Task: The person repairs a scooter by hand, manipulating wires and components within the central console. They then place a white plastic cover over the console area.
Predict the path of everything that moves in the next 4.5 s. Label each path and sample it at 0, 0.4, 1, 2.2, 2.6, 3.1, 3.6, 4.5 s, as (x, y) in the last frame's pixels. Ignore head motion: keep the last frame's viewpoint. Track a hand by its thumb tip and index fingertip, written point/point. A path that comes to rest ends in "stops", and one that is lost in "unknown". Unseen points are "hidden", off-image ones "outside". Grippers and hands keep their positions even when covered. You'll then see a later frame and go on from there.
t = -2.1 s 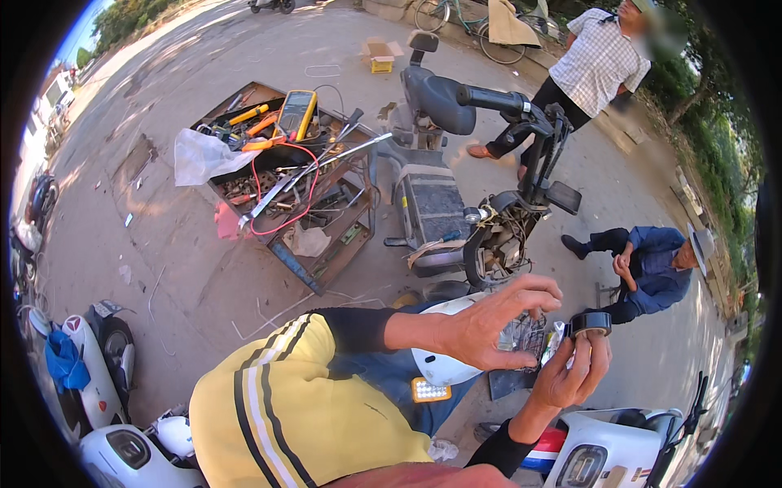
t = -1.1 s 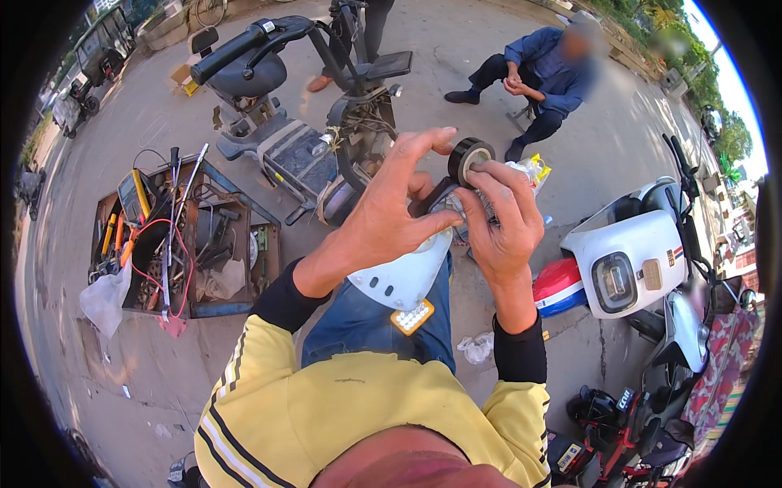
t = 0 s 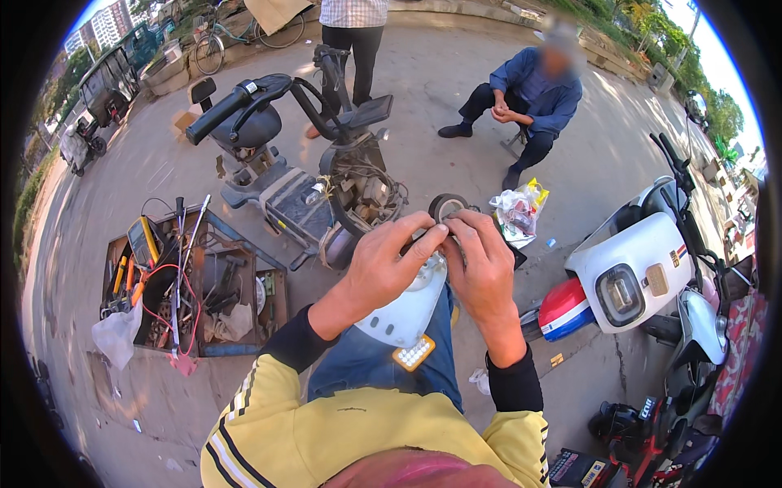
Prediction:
roll of black electrical tape: (448, 210) (436, 226) (440, 237) (398, 299) stops
strip of black tape: hidden hidden hidden (374, 230) (375, 198) (398, 177) (388, 166) (388, 165)
scooter wires with small connector: (402, 194) (402, 194) (402, 194) (402, 194) (402, 194) (401, 192) (386, 186) (385, 183)
left hand: (424, 249)/(443, 226) (421, 247)/(423, 239) (420, 258)/(427, 245) (377, 237)/(376, 223) (379, 204)/(378, 187) (399, 186)/(395, 168) (388, 174)/(385, 154) (385, 180)/(388, 156)
right hand: (445, 236)/(451, 221) (436, 249)/(443, 234) (436, 258)/(443, 247) (399, 309)/(398, 306) (417, 203)/(419, 199) (397, 193)/(399, 190) (387, 192)/(387, 190) (386, 188)/(384, 187)

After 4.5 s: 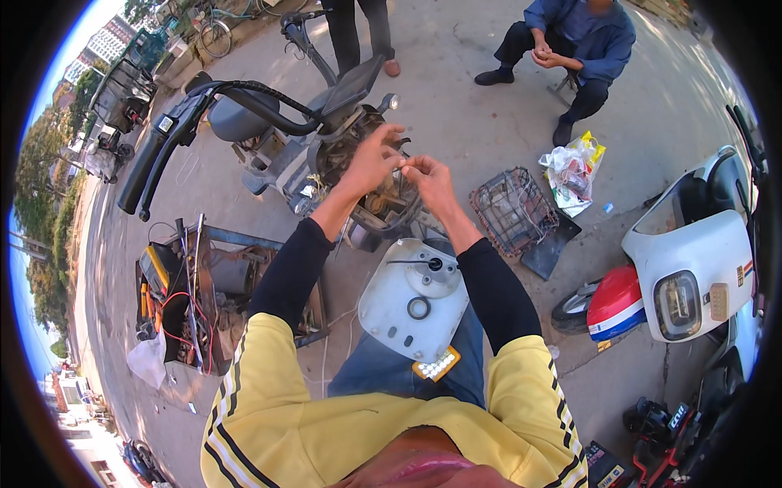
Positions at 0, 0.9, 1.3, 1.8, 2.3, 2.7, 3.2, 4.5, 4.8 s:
strip of black tape: (402, 143) (406, 156) (402, 159) (395, 159) (393, 158) hidden hidden hidden hidden
left hand: (400, 162)/(402, 130) (398, 163)/(409, 144) (395, 166)/(401, 147) (389, 169)/(395, 145) (388, 168)/(391, 141) (392, 162)/(377, 136) (392, 160)/(394, 154) (402, 166)/(399, 165) (391, 172)/(392, 167)

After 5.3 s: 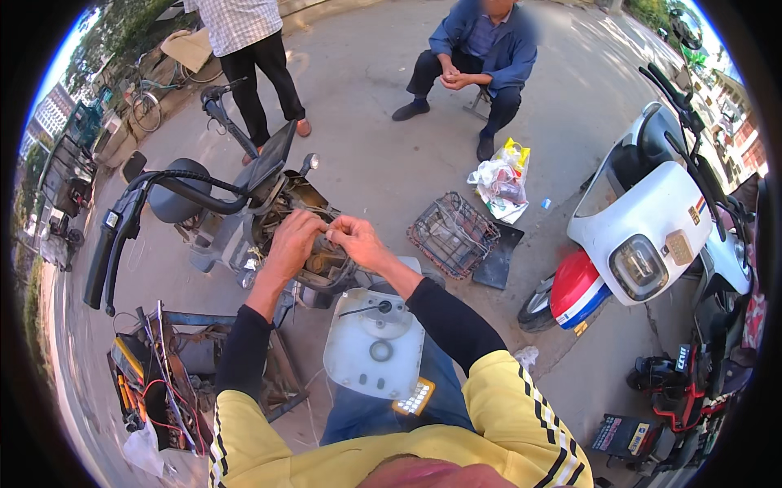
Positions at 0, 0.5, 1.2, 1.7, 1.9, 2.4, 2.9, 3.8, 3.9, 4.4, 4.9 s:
left hand: (317, 231)/(320, 227) (321, 211)/(312, 205) (328, 228)/(329, 241) (326, 228)/(326, 234) (328, 236)/(328, 236) (323, 236)/(332, 231) (326, 233)/(325, 233) (327, 231)/(321, 215) (319, 226)/(310, 221) (325, 234)/(324, 231) (326, 235)/(326, 234)

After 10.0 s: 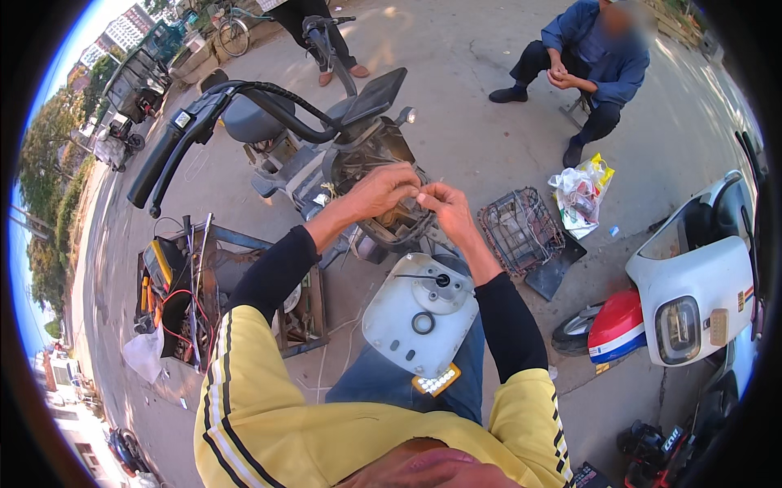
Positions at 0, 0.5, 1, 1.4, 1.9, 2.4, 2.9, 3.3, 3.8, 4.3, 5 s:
scooter wires with small connector: (417, 193) (422, 196) (427, 196) (426, 186) (430, 185) (423, 187) (430, 194) (430, 193) (416, 189) (429, 191) (433, 196)
left hand: (415, 192)/(414, 187) (419, 199)/(414, 194) (423, 195)/(420, 190) (421, 180)/(427, 173) (421, 187)/(425, 173) (418, 192)/(423, 181) (421, 198)/(420, 190) (421, 193)/(422, 187) (411, 197)/(416, 188) (419, 195)/(419, 192) (422, 193)/(424, 192)
right hand: (418, 196)/(417, 198) (422, 200)/(418, 200) (427, 196)/(423, 195) (430, 193)/(428, 188) (434, 189)/(433, 184) (431, 193)/(430, 189) (426, 195)/(428, 193) (425, 192)/(426, 193) (417, 195)/(418, 194) (427, 193)/(428, 204) (432, 196)/(428, 192)

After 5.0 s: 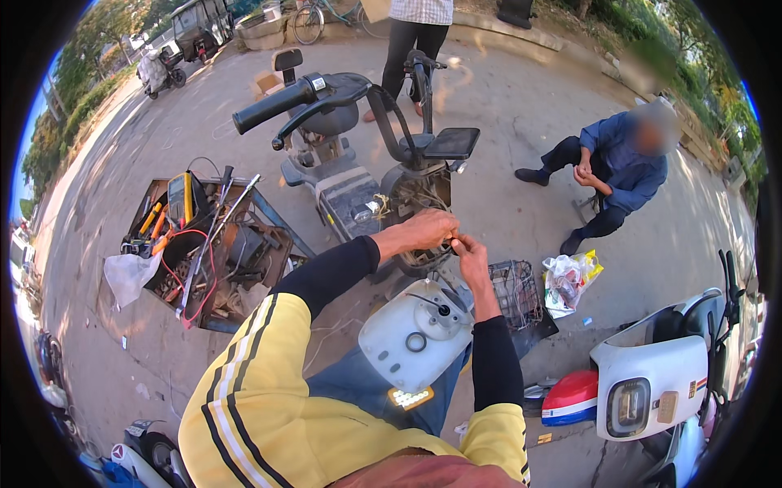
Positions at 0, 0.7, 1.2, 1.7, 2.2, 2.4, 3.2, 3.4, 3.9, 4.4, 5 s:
roll of black electrical tape: (415, 342) (415, 342) (416, 340) (442, 319) (450, 315) (456, 315) (459, 307) (461, 305) (460, 304) (467, 311) (460, 323)
left hand: (447, 234)/(449, 233) (445, 232)/(458, 220) (438, 238)/(444, 231) (418, 307)/(424, 297) (437, 323)/(450, 309) (442, 323)/(451, 315) (449, 320)/(450, 307) (449, 319)/(452, 308) (450, 318)/(452, 306) (452, 318)/(457, 309) (447, 323)/(447, 320)
right hand: (453, 239)/(449, 235) (481, 264)/(485, 253) (421, 353)/(419, 347) (433, 333)/(438, 326) (442, 328)/(455, 320) (449, 327)/(459, 319) (453, 322)/(460, 315) (454, 321)/(460, 313) (454, 320)/(460, 312) (458, 322)/(465, 313) (451, 335)/(459, 327)

